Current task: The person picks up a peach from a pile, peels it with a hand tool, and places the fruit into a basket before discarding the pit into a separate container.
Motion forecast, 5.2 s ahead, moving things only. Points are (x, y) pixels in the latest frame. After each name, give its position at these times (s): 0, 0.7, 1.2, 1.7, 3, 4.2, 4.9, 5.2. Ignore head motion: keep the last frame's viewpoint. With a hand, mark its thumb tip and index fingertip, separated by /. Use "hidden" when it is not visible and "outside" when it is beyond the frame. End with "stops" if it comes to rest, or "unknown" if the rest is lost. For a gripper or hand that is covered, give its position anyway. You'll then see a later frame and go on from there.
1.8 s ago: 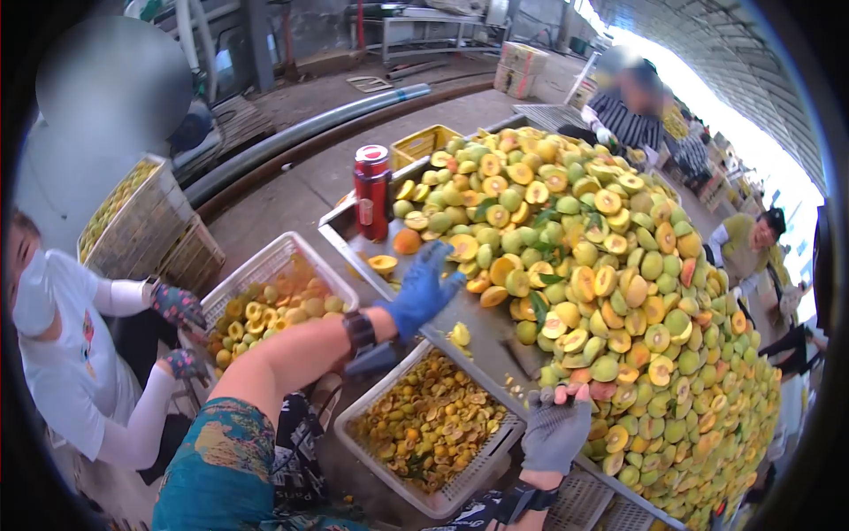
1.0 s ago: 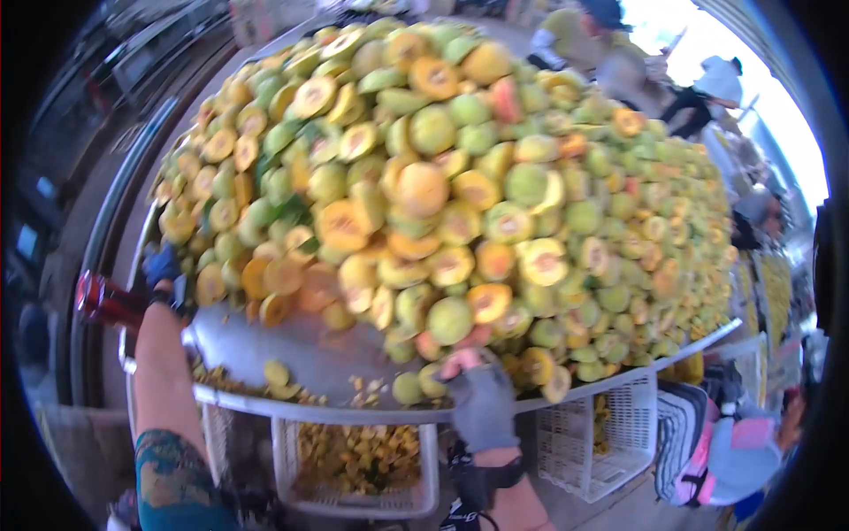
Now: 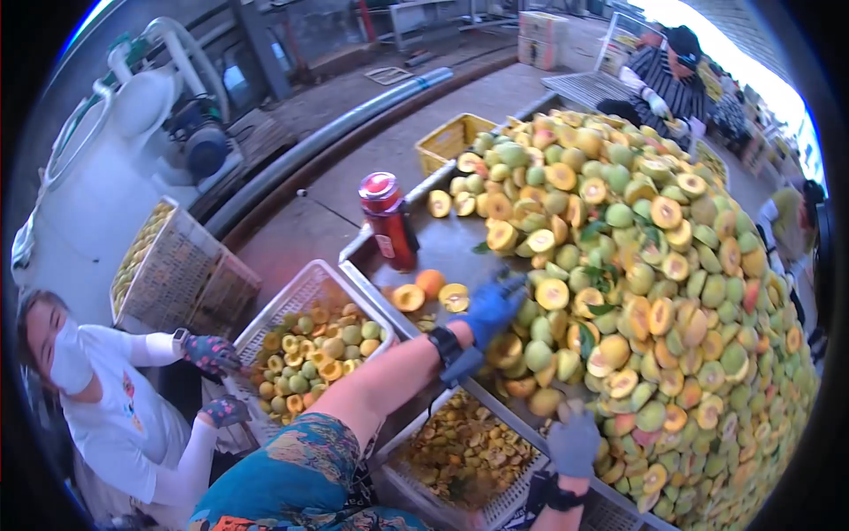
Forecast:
wooden-handled pitting tool: hidden hidden (592, 442) (590, 438) hidden hidden outside outside
left hand: (524, 292)/(524, 279) (458, 208)/(437, 190) (469, 265)/(465, 254) (505, 298)/(496, 283) (361, 440)/(385, 431) outside outside outside
right hand: (559, 423)/(565, 413) (577, 437)/(589, 427) (586, 455)/(594, 440) (584, 452)/(594, 436) (533, 382)/(545, 365) outside outside outside

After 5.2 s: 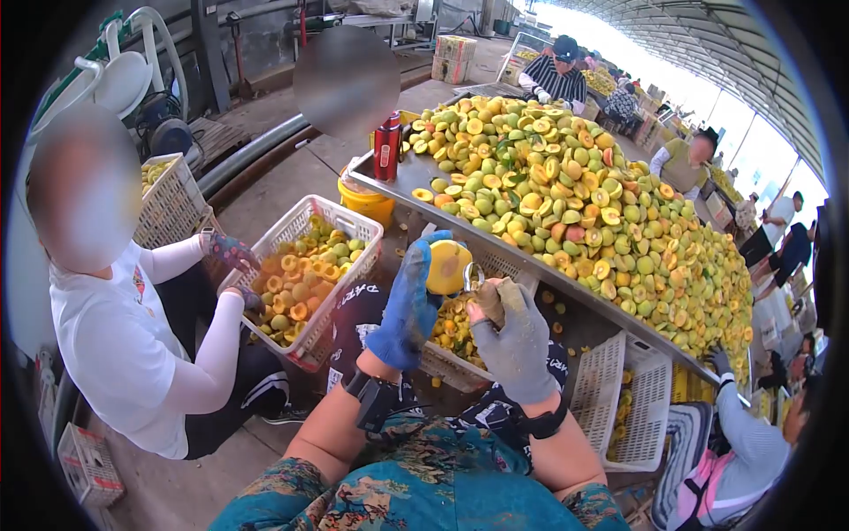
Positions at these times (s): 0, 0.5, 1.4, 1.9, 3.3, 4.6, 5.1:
wooden-handled pitting tool: (487, 296) (444, 281) (426, 286) (455, 297) (471, 299) (477, 292) (491, 303)
yellow-green peach half: (447, 267) (428, 252) (417, 258) (453, 265) (476, 274) (466, 269) (462, 267)
left hand: (413, 245)/(442, 236) (407, 237)/(420, 232) (402, 236)/(419, 242) (436, 246)/(453, 251) (471, 255)/(485, 265) (462, 247)/(469, 247) (449, 245)/(460, 250)
right hand: (474, 307)/(490, 287) (438, 298)/(450, 273) (422, 305)/(426, 291) (446, 311)/(459, 298) (460, 313)/(460, 315) (474, 299)/(483, 284) (496, 286)/(486, 292)

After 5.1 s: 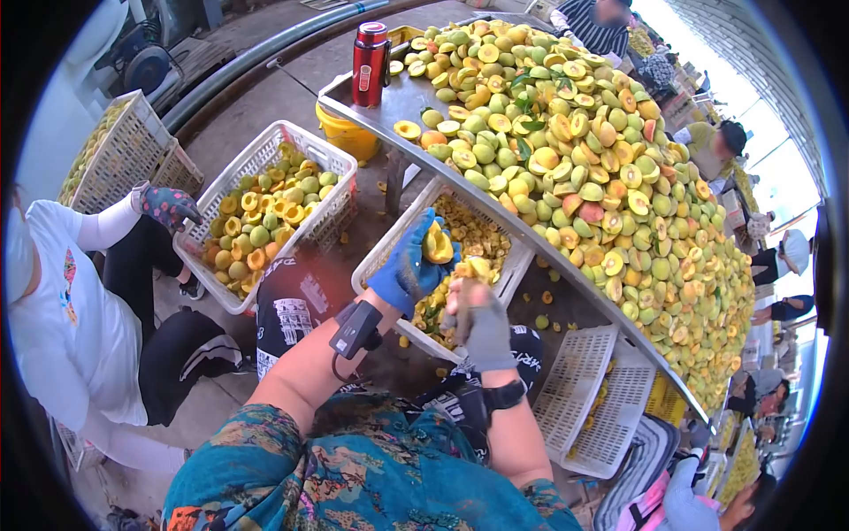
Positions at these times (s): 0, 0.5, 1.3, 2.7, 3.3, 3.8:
wooden-handled pitting tool: (463, 308) (490, 304) (510, 277) (414, 324) (429, 318) (429, 335)
greenish peach half: hidden hidden (447, 143) (409, 295) (429, 292) (427, 308)
left hand: (422, 213)/(437, 220) (338, 172)/(328, 152) (452, 159)/(453, 144) (383, 282)/(410, 269) (408, 274)/(429, 268) (415, 270)/(442, 292)
right hand: (474, 288)/(459, 291) (512, 277)/(483, 299) (514, 265)/(492, 273) (400, 336)/(411, 326) (413, 326)/(425, 309) (413, 349)/(418, 349)

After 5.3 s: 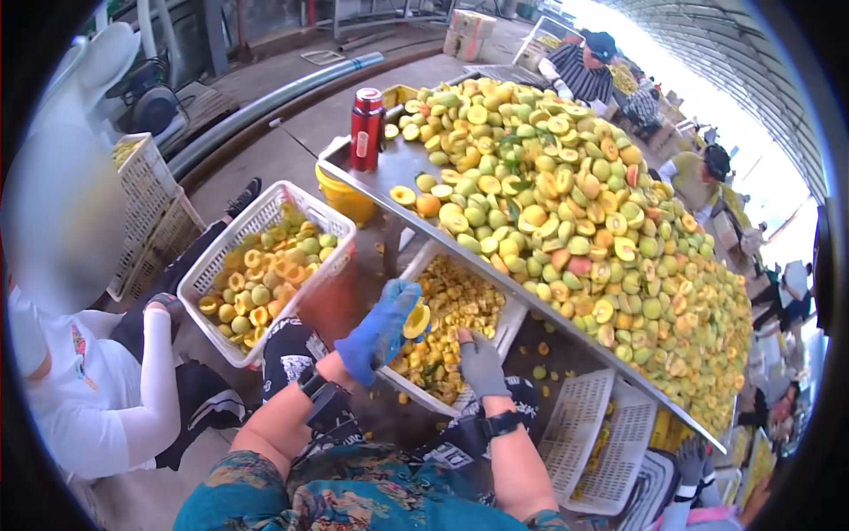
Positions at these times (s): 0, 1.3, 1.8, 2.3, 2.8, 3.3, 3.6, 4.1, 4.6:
wooden-handled pitting tool: (466, 341) (438, 368) (482, 361) (470, 356) (477, 310) (421, 344) (414, 368) (467, 389) (495, 345)
greenish peach half: (415, 320) (447, 334) hidden hidden hidden hidden hidden hidden hidden
orange peach half: (427, 204) (427, 204) (427, 204) (434, 202) (436, 224) (407, 317) (406, 338) (469, 336) hidden
left hand: (416, 293)/(422, 291) (451, 321)/(458, 323) (407, 273)/(404, 267) (427, 199)/(426, 179) (427, 205)/(439, 202) (380, 310)/(401, 281) (381, 317)/(417, 305) (455, 301)/(486, 315) (349, 212)/(339, 202)
right hand: (462, 335)/(466, 340) (451, 340)/(427, 372) (501, 345)/(464, 356) (474, 345)/(458, 350) (475, 318)/(466, 322) (414, 354)/(420, 346) (408, 377)/(418, 367) (484, 367)/(451, 402) (517, 329)/(486, 339)

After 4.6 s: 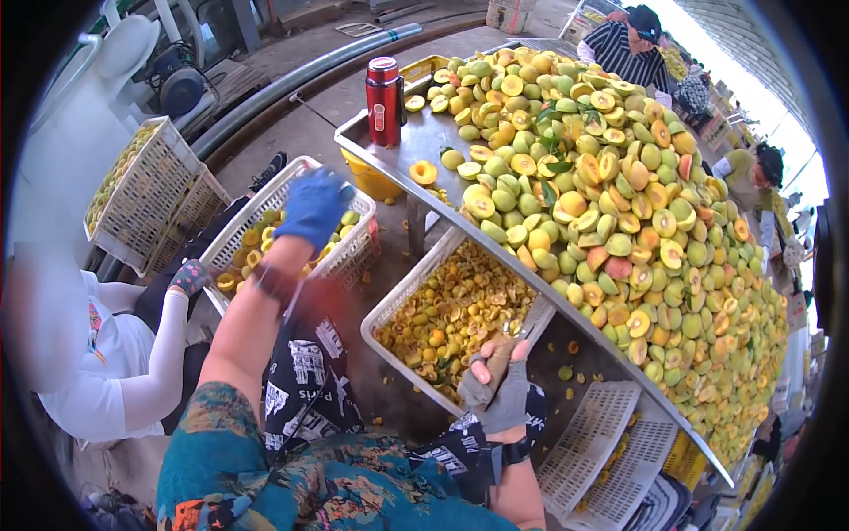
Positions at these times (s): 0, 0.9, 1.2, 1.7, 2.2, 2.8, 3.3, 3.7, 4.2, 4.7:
wooden-handled pitting tool: (500, 361) (480, 357) (503, 371) (440, 354) (376, 394) (386, 404) (402, 381) (421, 366) (471, 352) (483, 349)
pale yellow peach half: (480, 206) (480, 206) (467, 227) (420, 302) (335, 384) (386, 371) (418, 361) (428, 327) hidden hidden
left hand: (351, 194)/(343, 183) (428, 175)/(430, 161) (484, 214)/(487, 190) (395, 257)/(442, 273) (309, 351)/(365, 347) (424, 373)/(402, 395) (438, 339)/(433, 362) (427, 287)/(445, 312) (322, 230)/(315, 217) (498, 206)/(475, 183)
right hand: (529, 345)/(490, 354) (509, 344)/(469, 350) (526, 360)/(487, 363) (420, 367)/(437, 353) (354, 407)/(379, 388) (371, 416)/(383, 414) (386, 392)/(390, 403) (408, 379)/(407, 374) (491, 332)/(460, 351) (507, 336)/(473, 341)

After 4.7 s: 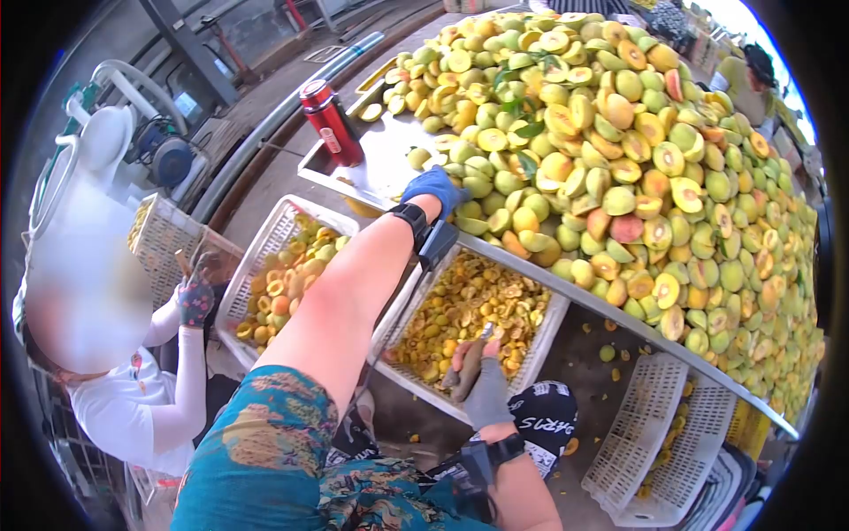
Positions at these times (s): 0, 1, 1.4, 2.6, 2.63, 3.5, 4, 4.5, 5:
wooden-handled pitting tool: (474, 361) (344, 409) (317, 435) (341, 454) (342, 451) (433, 398) (456, 378) (362, 399) (328, 434)
large golden peach half: (451, 210) (302, 384) (278, 417) (322, 452) (320, 453) hidden hidden hidden hidden
yellow-green peach half: hidden hidden hidden hidden hidden hidden (444, 201) (324, 384) (277, 424)
left hand: (468, 194)/(440, 177) (252, 388)/(312, 334) (242, 404)/(284, 376) (295, 428)/(343, 426) (295, 433)/(341, 434) (349, 237)/(341, 217) (450, 214)/(441, 195) (278, 367)/(345, 344) (226, 407)/(310, 399)
right hand: (497, 342)/(463, 353) (322, 423)/(345, 413) (297, 443)/(322, 426) (322, 466)/(336, 457) (322, 466)/(335, 459) (470, 376)/(408, 397) (459, 373)/(437, 374) (344, 410)/(361, 396) (314, 449)/(326, 432)

